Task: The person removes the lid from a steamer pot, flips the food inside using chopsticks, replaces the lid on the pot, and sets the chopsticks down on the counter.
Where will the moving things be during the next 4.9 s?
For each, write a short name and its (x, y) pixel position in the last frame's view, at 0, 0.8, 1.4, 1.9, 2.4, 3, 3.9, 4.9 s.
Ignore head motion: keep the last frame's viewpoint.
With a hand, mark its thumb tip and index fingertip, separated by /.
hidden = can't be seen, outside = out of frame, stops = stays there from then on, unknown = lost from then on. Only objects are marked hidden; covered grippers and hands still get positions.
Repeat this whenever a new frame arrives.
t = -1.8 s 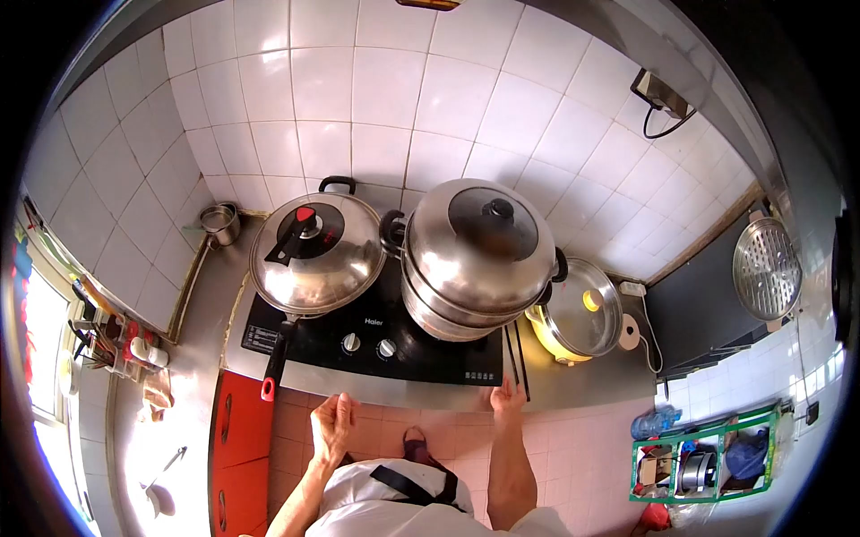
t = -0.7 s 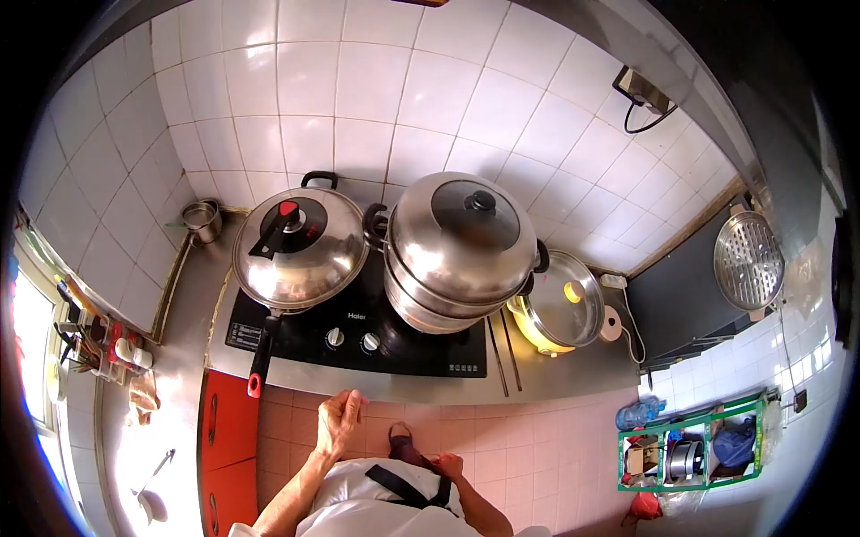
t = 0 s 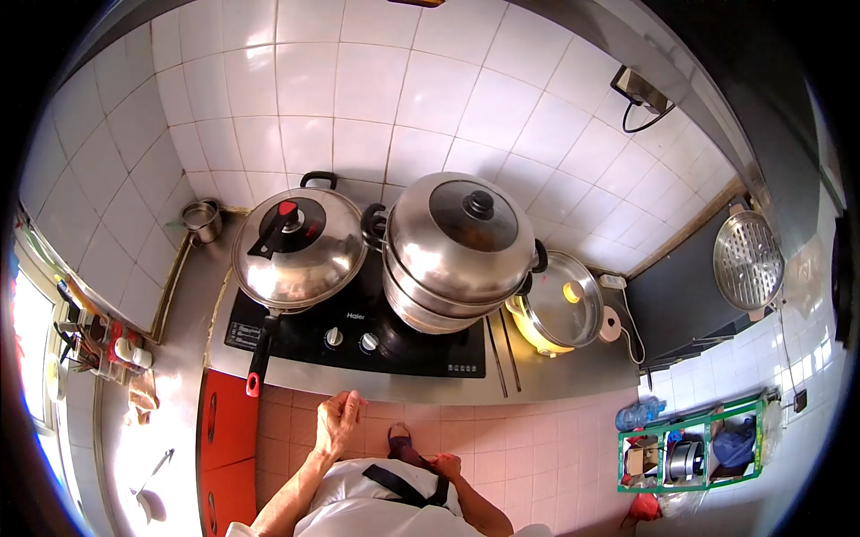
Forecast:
right hand: (433, 457)/(433, 458) (429, 458)/(431, 457) (427, 461)/(432, 458) (426, 459)/(431, 457) (444, 449)/(433, 456) (444, 452)/(431, 458) (428, 460)/(431, 457) (360, 407)/(359, 414)

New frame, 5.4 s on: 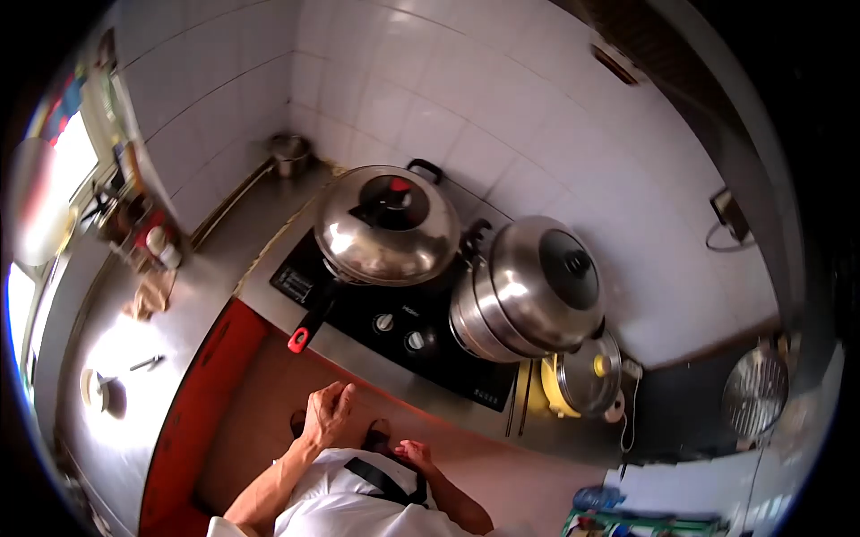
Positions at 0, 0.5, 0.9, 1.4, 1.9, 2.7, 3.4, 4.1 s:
left hand: (355, 390)/(347, 406) (386, 394)/(379, 407) (395, 400)/(389, 411) (399, 401)/(393, 412) (408, 403)/(401, 414) (411, 399)/(405, 413) stops
right hand: (402, 441)/(398, 443) (410, 450)/(405, 453) (412, 456)/(406, 459) (413, 460)/(407, 460) stops

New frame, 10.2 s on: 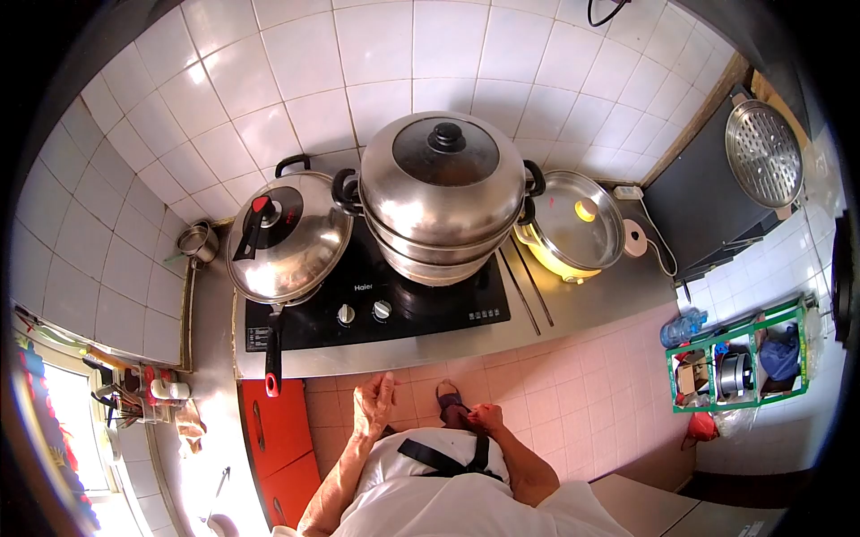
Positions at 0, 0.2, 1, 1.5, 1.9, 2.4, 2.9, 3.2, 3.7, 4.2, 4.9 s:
domed steel steamer lid with glass top and black knob: (442, 173) (442, 173) (442, 173) (442, 173) (442, 173) (442, 173) (442, 173) (442, 173) (446, 172) (443, 130) (452, 168)
right hand: (475, 405)/(471, 409) (474, 405)/(471, 409) (475, 405)/(471, 410) (475, 406)/(471, 411) (475, 406)/(471, 410) (476, 405)/(471, 409) (480, 403)/(472, 409) (483, 400)/(473, 407) (490, 411)/(484, 415) (497, 415)/(491, 419) (500, 416)/(497, 421)

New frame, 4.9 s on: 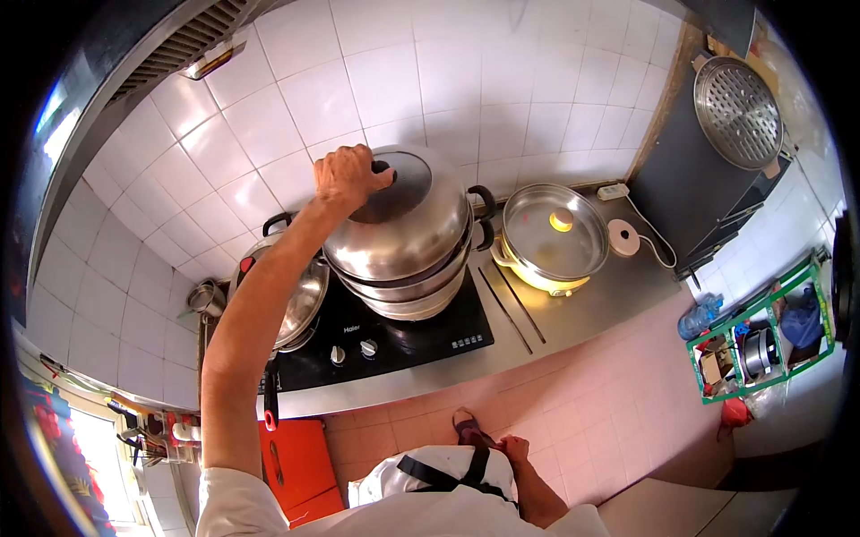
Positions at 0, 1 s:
right hand: (504, 438)/(502, 443) (530, 349)/(522, 355)

